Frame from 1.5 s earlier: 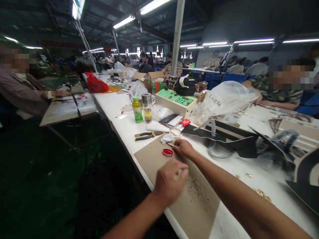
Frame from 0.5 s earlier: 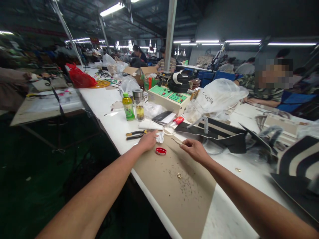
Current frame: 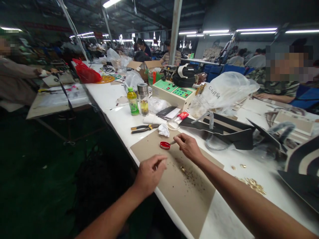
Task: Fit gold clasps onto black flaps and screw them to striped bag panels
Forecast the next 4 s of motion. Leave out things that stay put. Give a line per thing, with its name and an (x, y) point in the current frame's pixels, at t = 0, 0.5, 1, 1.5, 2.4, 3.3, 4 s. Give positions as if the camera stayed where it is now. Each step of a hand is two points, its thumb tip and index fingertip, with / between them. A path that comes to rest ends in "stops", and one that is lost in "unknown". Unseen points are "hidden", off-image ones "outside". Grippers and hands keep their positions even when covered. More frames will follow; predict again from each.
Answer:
small screwdriver: (174, 142) (174, 143) (178, 145) (201, 140) (273, 165) (248, 180) (254, 192)
gold clasp: hidden hidden hidden hidden (239, 166) (235, 191) (230, 196)
left hand: (164, 160)/(167, 157) (190, 206)/(197, 207) (195, 209)/(201, 212) (211, 204)/(215, 204) (241, 167)/(238, 165) (246, 197)/(234, 185) (236, 202)/(229, 197)
right hand: (175, 137)/(176, 142) (175, 137)/(176, 142) (180, 138)/(183, 145) (206, 138)/(209, 141) (286, 163)/(276, 167) (262, 181)/(249, 179) (257, 189)/(249, 189)

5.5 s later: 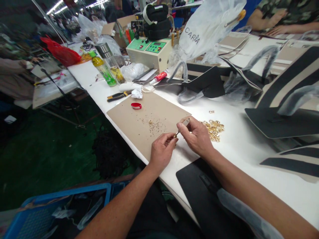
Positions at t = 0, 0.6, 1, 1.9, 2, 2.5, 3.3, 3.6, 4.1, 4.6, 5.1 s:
small screwdriver: (183, 126) (203, 113) (229, 103) (191, 119) (186, 124) (182, 126) (180, 127) (186, 121) (212, 106) (206, 109) (183, 124)
gold clasp: (175, 135) (156, 124) hidden hidden hidden hidden hidden hidden hidden hidden hidden
gold clasp: hidden hidden hidden hidden hidden hidden hidden hidden hidden (188, 127) (167, 133)
left hand: (177, 139)/(177, 137) (155, 127)/(156, 124) (198, 116)/(198, 112) (169, 133)/(170, 131) (168, 135)/(169, 133) (170, 136)/(171, 134) (171, 137)/(174, 136) (165, 134)/(167, 134) (179, 131)/(180, 123) (190, 129)/(190, 127) (169, 135)/(170, 130)
right hand: (180, 125)/(183, 130) (210, 104)/(208, 111) (242, 96)/(237, 102) (190, 114)/(188, 119) (183, 120)/(183, 124) (180, 124)/(180, 127) (177, 124)/(178, 129) (187, 116)/(186, 121) (218, 100)/(215, 105) (210, 103)/(208, 108) (181, 121)/(181, 124)

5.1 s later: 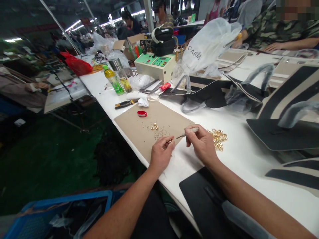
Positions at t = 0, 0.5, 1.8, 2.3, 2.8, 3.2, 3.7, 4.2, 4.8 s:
small screwdriver: (188, 133) (184, 136) (185, 136) (184, 136) (196, 129) (217, 116) (218, 116) (207, 120) (143, 112)
gold clasp: hidden hidden hidden hidden hidden hidden hidden (183, 141) (174, 155)
left hand: (174, 143)/(175, 138) (176, 144)/(177, 137) (177, 143)/(174, 139) (177, 144)/(174, 141) (172, 136)/(169, 135) (173, 132)/(173, 128) (205, 134)/(205, 135) (185, 142)/(184, 144) (176, 158)/(175, 156)
right hand: (186, 130)/(186, 133) (183, 134)/(183, 136) (183, 137)/(181, 136) (181, 134)/(181, 137) (197, 121)/(197, 130) (223, 109)/(218, 115) (223, 110)/(218, 115) (207, 116)/(206, 118) (140, 113)/(143, 112)

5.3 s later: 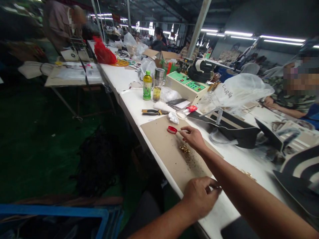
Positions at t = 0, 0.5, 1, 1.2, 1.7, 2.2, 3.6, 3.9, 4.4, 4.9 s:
small screwdriver: (183, 131) (185, 134) (221, 143) (248, 163) (245, 179) (242, 178) (275, 168) (271, 168) (253, 177) (250, 179)
gold clasp: (219, 188) (216, 183) (215, 175) (216, 174) (218, 174) (218, 174) hidden hidden hidden hidden
gold clasp: hidden hidden hidden hidden hidden hidden hidden (243, 165) (223, 175) (225, 177)
left hand: (220, 192)/(221, 188) (216, 186)/(216, 184) (221, 179)/(212, 174) (221, 177)/(213, 173) (220, 177)/(213, 173) (222, 178)/(214, 174) (242, 168)/(240, 168) (242, 165)/(241, 167) (226, 180)/(220, 176) (228, 181)/(223, 178)
right hand: (180, 132)/(180, 131) (185, 132)/(185, 134) (224, 144)/(221, 142) (251, 164)/(243, 158) (247, 177)/(243, 177) (243, 175)/(238, 176) (283, 165)/(279, 167) (279, 164)/(274, 167) (258, 173)/(251, 176) (252, 175)/(247, 178)

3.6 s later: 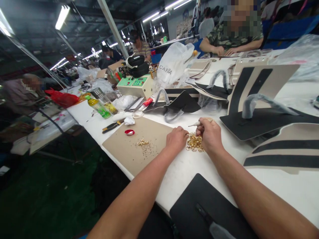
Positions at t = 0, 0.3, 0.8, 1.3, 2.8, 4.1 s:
small screwdriver: (197, 124) (193, 127) (169, 146) (168, 149) (196, 123) (172, 145)
gold clasp: hidden (187, 133) (159, 155) (160, 156) (150, 145) hidden
left hand: (188, 136)/(189, 136) (185, 134)/(186, 136) (160, 158)/(160, 156) (160, 159)/(161, 157) (149, 147)/(148, 144) (162, 155)/(164, 153)
right hand: (199, 119)/(201, 122) (195, 121)/(197, 124) (169, 141)/(170, 145) (166, 145)/(168, 149) (198, 117)/(198, 120) (169, 140)/(172, 144)

